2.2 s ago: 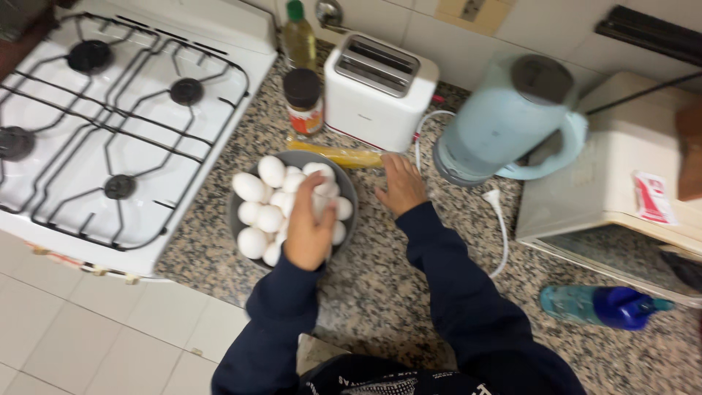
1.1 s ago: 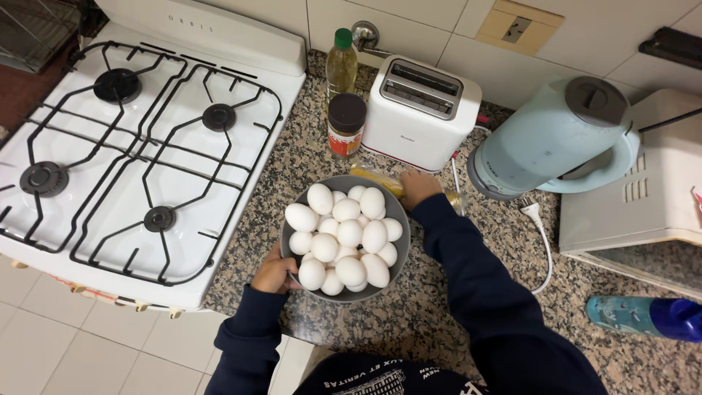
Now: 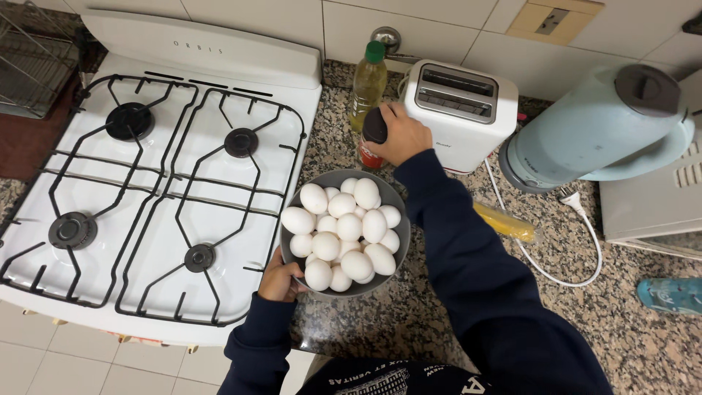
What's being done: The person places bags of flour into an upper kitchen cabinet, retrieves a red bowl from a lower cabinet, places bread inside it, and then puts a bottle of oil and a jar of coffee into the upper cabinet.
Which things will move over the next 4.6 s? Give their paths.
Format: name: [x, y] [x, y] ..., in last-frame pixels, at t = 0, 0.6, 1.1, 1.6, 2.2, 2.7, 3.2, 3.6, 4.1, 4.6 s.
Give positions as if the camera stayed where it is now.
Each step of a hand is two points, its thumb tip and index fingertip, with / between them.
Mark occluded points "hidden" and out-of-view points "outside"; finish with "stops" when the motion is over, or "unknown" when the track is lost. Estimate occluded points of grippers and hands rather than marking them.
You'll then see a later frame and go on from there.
gray bowl of eggs: [344, 234] [337, 217] [336, 210] [335, 209] [334, 199] [334, 176] [335, 135] [338, 119] [337, 126] [337, 126]
coffee jar with red label: [375, 137] [410, 169] [395, 150] [395, 150] [395, 150] [395, 150] [395, 150] [395, 150] [395, 150] [410, 179]
oil bottle with green cap: [369, 87] [369, 87] [369, 87] [369, 87] [367, 90] [384, 46] [446, 93] [430, 137] [381, 180] [379, 182]
left hand: [301, 272]/[295, 245] [297, 258]/[286, 228] [302, 254]/[289, 225] [301, 252]/[288, 224] [298, 244]/[291, 217] [301, 221]/[294, 195] [308, 179]/[298, 159] [314, 150]/[305, 142] [392, 213]/[371, 155] [394, 206]/[376, 160]
right hand: [367, 145]/[382, 105] [417, 184]/[422, 141] [424, 139]/[402, 95] [439, 141]/[418, 102] [366, 72]/[364, 44] [397, 18]/[400, 2] [471, 58]/[484, 40] [454, 112]/[462, 92] [385, 163]/[377, 146] [398, 190]/[422, 137]

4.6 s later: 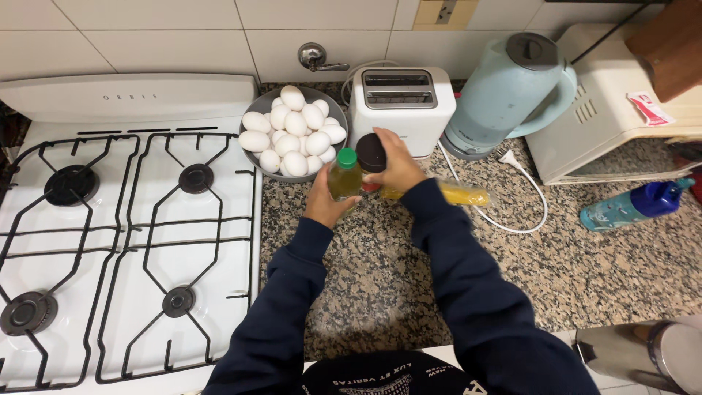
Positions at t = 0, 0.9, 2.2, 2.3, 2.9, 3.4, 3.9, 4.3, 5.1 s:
coffee jar with red label: [371, 161] [477, 217] [493, 229] [495, 229] [485, 234] stops
oil bottle with green cap: [344, 178] [404, 210] [442, 217] [444, 217] [457, 232] stops
left hand: [364, 195]/[337, 158] [427, 225]/[399, 192] [462, 240]/[431, 205] [466, 242]/[433, 205] [516, 207]/[489, 166] [623, 112]/[607, 54] unknown
right hand: [363, 181]/[373, 128] [454, 227]/[467, 176] [481, 248]/[488, 195] [484, 249]/[496, 194] [524, 212]/[536, 179] [621, 132]/[653, 97] outside outside outside

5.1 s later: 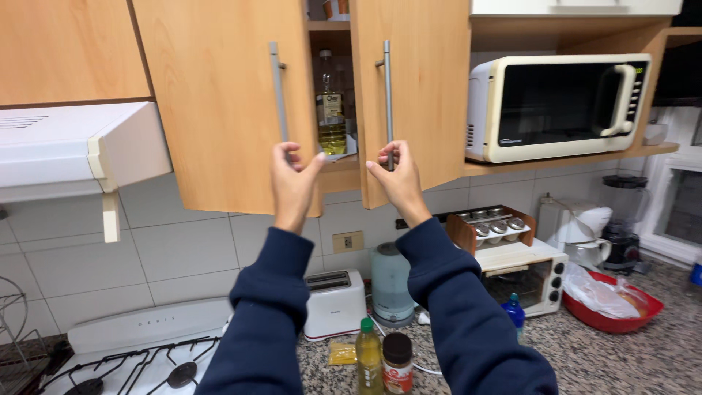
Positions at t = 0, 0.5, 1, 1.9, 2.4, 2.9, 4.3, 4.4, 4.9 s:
coffee jar with red label: [397, 363] [397, 363] [397, 363] [397, 363] [397, 363] [401, 369] [400, 293] [397, 274] [380, 174]
oil bottle with green cap: [369, 359] [369, 359] [369, 359] [369, 359] [369, 359] [372, 363] [355, 282] [351, 259] [317, 159]
wooden cabinet door with metal handle: [228, 97] [164, 82] [122, 126] [108, 157] stops
wooden cabinet door with metal handle: [415, 93] [475, 80] [508, 105] [518, 132] stops
left hand: [323, 157]/[297, 146] [223, 190]/[184, 177] [113, 206]/[72, 209] [255, 281]/[216, 260] [361, 378]/[327, 331] outside/[348, 360] [371, 316]/[350, 292] [367, 297]/[345, 273] [342, 197]/[316, 174]
right hand: [369, 164]/[384, 152] [470, 166]/[494, 152] [531, 164]/[552, 141] [468, 281]/[486, 254] [409, 370]/[431, 336] outside/[426, 363] [377, 324]/[401, 295] [374, 306]/[398, 276] [359, 204]/[383, 181]

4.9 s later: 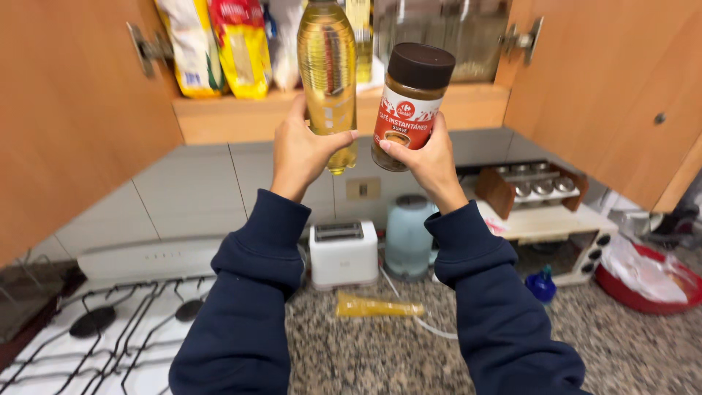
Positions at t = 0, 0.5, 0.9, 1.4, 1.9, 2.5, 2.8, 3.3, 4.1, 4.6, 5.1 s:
coffee jar with red label: [410, 106] [395, 35] [391, 39] [384, 41] [382, 41] [389, 46] stops
oil bottle with green cap: [328, 79] outside [290, 12] [292, 17] [292, 12] [289, 21] [289, 21] [289, 21] hidden hidden hidden
wooden cabinet door with metal handle: [71, 110] [71, 110] [71, 110] [71, 110] [71, 110] [71, 110] [71, 110] outside outside outside [321, 85]
left hand: [357, 134]/[325, 101] [324, 52]/[292, 25] [310, 57]/[282, 42] [311, 54]/[277, 33] [307, 62]/[274, 30] [237, 68]/[189, 17] outside outside [303, 90]/[306, 94] [336, 72]/[333, 77] [396, 76]/[372, 49]
right hand: [378, 144]/[412, 116] [366, 67]/[399, 44] [367, 67]/[396, 52] [350, 66]/[373, 56] [372, 71]/[393, 56] [278, 93]/[296, 45] [127, 167]/[134, 72] outside [329, 114]/[347, 59] [337, 122]/[350, 79] [420, 114]/[437, 75]

